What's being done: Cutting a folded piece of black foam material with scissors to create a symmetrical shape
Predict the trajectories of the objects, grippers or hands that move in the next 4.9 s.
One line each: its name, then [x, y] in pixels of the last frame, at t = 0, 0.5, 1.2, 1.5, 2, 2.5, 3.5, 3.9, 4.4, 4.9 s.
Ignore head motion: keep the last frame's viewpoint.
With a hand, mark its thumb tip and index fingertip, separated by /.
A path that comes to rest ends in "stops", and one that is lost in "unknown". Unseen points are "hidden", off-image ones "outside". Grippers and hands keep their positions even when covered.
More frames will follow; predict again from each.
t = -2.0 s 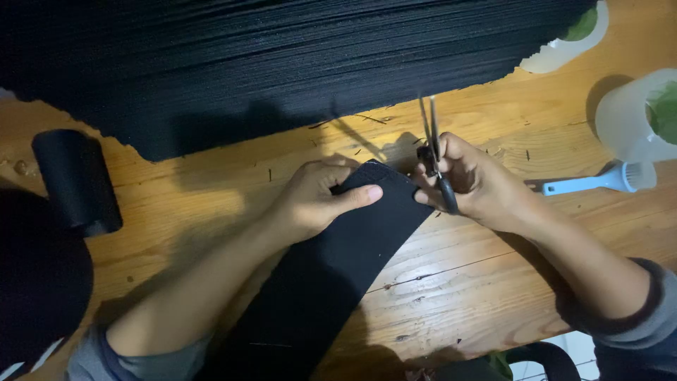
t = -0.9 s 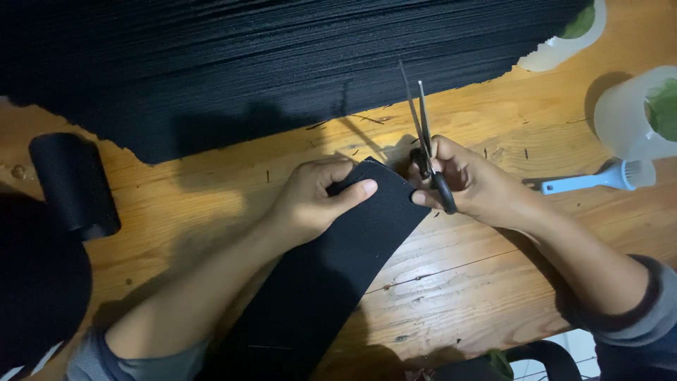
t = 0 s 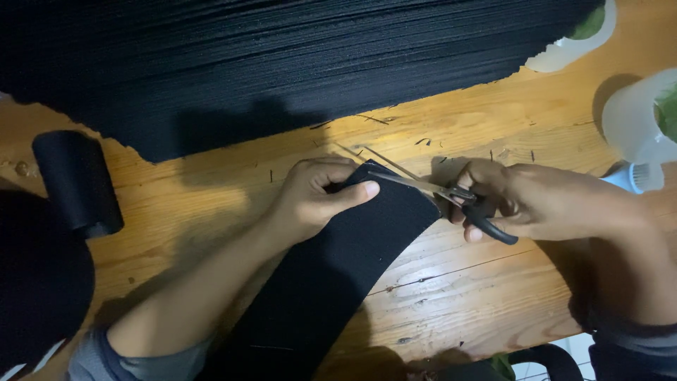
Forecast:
black-handled scissors: [442, 192] [429, 194] [428, 191] [428, 191] [425, 190] [423, 188] stops
right hand: [467, 229]/[464, 212] [455, 243]/[459, 204] [450, 240]/[464, 207] [447, 240]/[468, 209] [446, 241]/[457, 204] [444, 236]/[462, 203] [439, 237]/[456, 200] stops

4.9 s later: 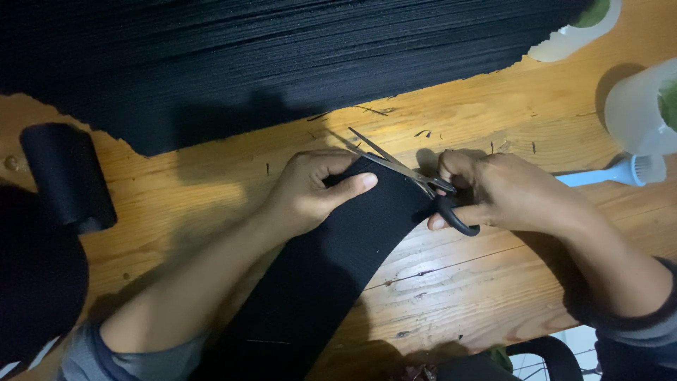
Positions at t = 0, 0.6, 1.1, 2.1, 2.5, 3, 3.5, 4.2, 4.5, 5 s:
left hand: [374, 177]/[336, 189] [376, 179]/[345, 193] [377, 179]/[331, 188] [377, 180]/[332, 188] [378, 181]/[338, 192] [376, 179]/[337, 190] [378, 182]/[336, 193] [376, 181]/[338, 189] [374, 180]/[366, 188] [372, 181]/[363, 183]

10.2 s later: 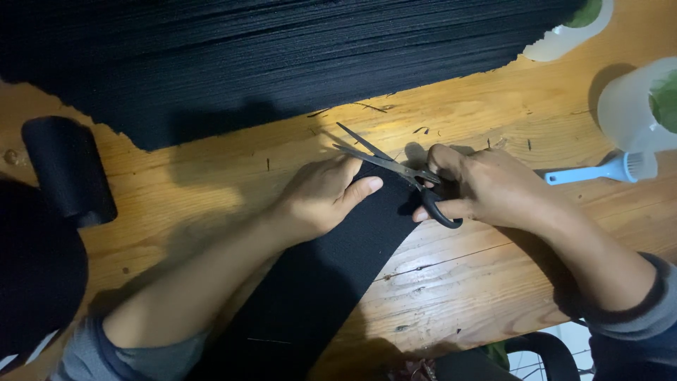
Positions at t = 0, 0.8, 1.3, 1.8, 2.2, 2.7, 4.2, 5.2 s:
left hand: [376, 182]/[352, 182] [377, 182]/[354, 183] [378, 183]/[356, 182] [378, 184]/[365, 173] [379, 184]/[362, 180] [378, 184]/[359, 181] [380, 185]/[369, 172] [381, 187]/[357, 183]

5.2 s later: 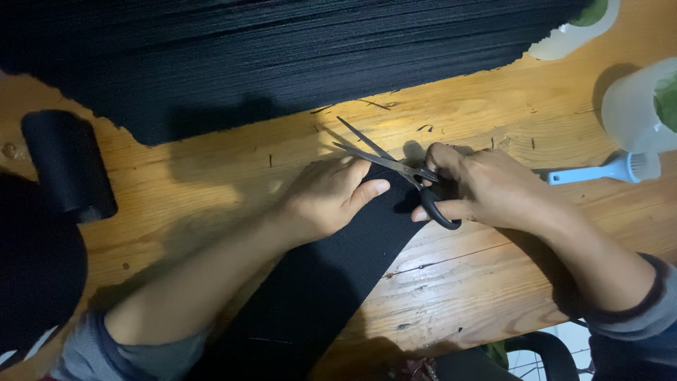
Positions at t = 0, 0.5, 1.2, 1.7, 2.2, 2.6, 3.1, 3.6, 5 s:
black-handled scissors: [407, 170] [407, 171] [407, 173] [406, 173] [406, 174] [407, 174] [407, 174] [406, 172] [427, 147]
right hand: [420, 223]/[440, 178] [417, 221]/[442, 180] [419, 226]/[444, 186] [418, 225]/[440, 185] [417, 227]/[439, 183] [419, 226]/[442, 183] [418, 227]/[434, 185] [415, 224]/[440, 185] [423, 190]/[433, 163]

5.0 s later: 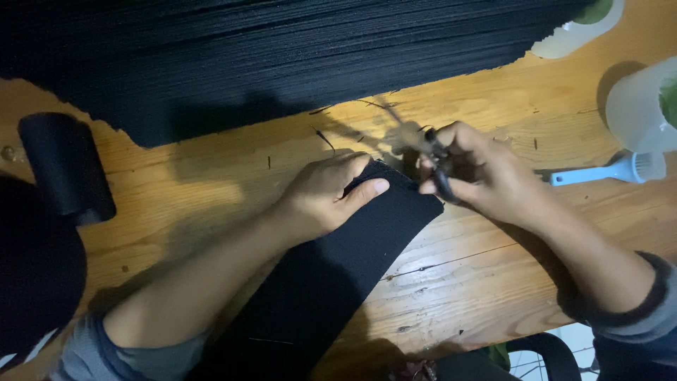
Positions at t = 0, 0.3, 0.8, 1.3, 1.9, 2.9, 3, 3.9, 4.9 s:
black-handled scissors: [426, 148] [430, 149] [429, 147] [424, 164] [426, 165] [435, 171] [434, 173] [426, 173] [424, 172]
left hand: [383, 186]/[361, 184] [384, 184]/[353, 185] [384, 182]/[374, 162] [387, 186]/[378, 164] [385, 187]/[349, 203] [380, 196]/[385, 179] [378, 196]/[388, 178] [382, 196]/[388, 179] [381, 194]/[381, 181]
right hand: [423, 192]/[433, 165] [417, 184]/[426, 165] [413, 183]/[422, 162] [414, 193]/[427, 157] [414, 191]/[430, 168] [467, 198]/[457, 169] [467, 199]/[461, 174] [462, 197]/[462, 169] [462, 194]/[454, 165]

